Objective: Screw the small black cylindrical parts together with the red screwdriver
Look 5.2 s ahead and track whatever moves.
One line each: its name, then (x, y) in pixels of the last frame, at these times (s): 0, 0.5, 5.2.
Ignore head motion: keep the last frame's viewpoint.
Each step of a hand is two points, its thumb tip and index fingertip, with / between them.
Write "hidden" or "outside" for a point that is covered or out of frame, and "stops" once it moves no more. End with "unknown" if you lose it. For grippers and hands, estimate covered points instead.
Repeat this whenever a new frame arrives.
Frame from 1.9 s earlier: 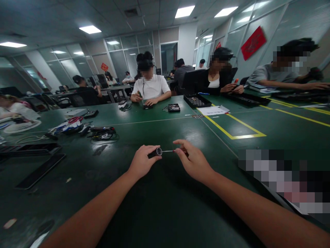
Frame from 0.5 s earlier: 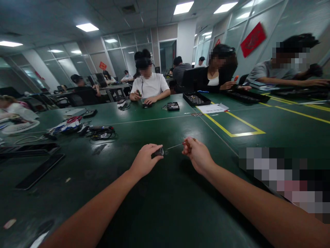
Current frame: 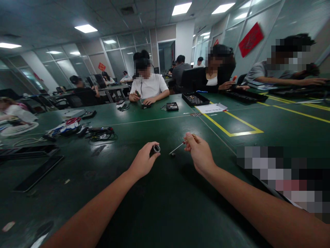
black cylindrical body: (154, 150) (166, 155) hidden
left hand: (158, 152)/(159, 144) (168, 158)/(172, 153) unknown

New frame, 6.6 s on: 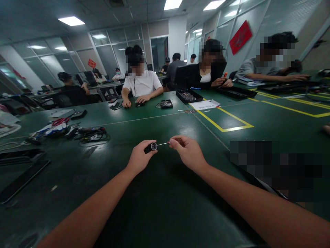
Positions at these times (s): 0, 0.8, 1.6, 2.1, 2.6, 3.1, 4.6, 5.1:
red-handled screwdriver: (169, 143) (219, 157) (169, 141) (170, 146) (173, 146) (173, 145) (169, 146) (168, 146)
right hand: (170, 140)/(169, 142) (215, 143)/(223, 157) (170, 139)/(170, 139) (171, 139)/(177, 155) (177, 134)/(180, 154) (176, 134)/(182, 154) (172, 139)/(168, 136) (171, 141)/(168, 138)

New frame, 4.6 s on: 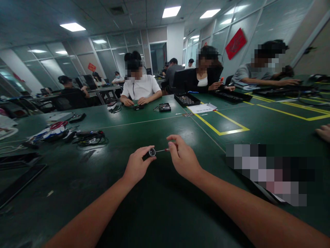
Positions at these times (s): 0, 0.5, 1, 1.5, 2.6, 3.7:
red-handled screwdriver: (167, 149) (165, 150) (167, 147) (173, 144) (171, 144) (174, 141)
black cylindrical body: (149, 154) (148, 154) (150, 154) (150, 155) (149, 155) (157, 153)
left hand: (153, 157)/(155, 147) (152, 156)/(154, 147) (154, 157)/(156, 148) (154, 158)/(157, 149) (154, 157)/(155, 147) (162, 155)/(163, 156)
right hand: (170, 143)/(166, 140) (169, 145)/(166, 142) (170, 142)/(168, 142) (177, 136)/(175, 141) (174, 140)/(171, 142) (178, 137)/(175, 139)

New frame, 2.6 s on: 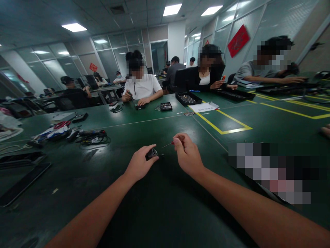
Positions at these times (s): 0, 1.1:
black cylindrical body: (151, 154) (158, 152)
left hand: (156, 156)/(157, 146) (164, 154)/(164, 155)

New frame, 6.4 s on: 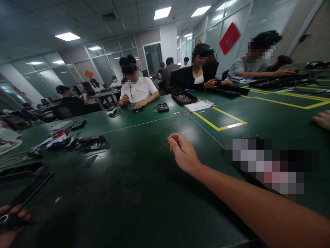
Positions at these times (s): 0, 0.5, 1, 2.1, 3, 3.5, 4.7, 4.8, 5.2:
black cylindrical body: hidden hidden (39, 190) (150, 153) (151, 153) (150, 153) (151, 153) stops
right hand: (170, 139)/(168, 142) (170, 139)/(168, 142) (169, 139)/(167, 141) (166, 144)/(165, 142) (162, 147)/(172, 156) (164, 148)/(162, 150) (169, 144)/(168, 143) (168, 142)/(168, 143) (177, 135)/(175, 140)

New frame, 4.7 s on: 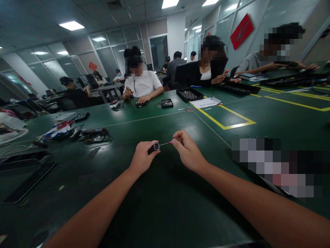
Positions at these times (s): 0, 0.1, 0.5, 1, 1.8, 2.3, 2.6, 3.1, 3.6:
red-handled screwdriver: (171, 142) (170, 141) (177, 140) (174, 142) (172, 144) (174, 142) (174, 140) (179, 139) (180, 131)
black cylindrical body: (154, 148) (154, 148) (155, 149) (155, 148) (154, 148) (156, 150) (155, 150) (153, 149) (167, 155)
small round black cap: (157, 146) (157, 147) (159, 148) (159, 147) (157, 147) (159, 149) (160, 149) (173, 155) (173, 155)
left hand: (158, 150)/(159, 142) (159, 151)/(160, 143) (159, 151)/(160, 143) (160, 151)/(160, 142) (159, 151)/(160, 143) (161, 153)/(161, 144) (160, 152)/(161, 143) (159, 151)/(158, 145) (167, 159)/(172, 150)
right hand: (173, 140)/(172, 139) (173, 138)/(172, 139) (181, 131)/(179, 137) (174, 133)/(177, 146) (174, 136)/(169, 136) (177, 136)/(173, 132) (177, 132)/(176, 137) (183, 129)/(181, 134) (185, 129)/(182, 128)

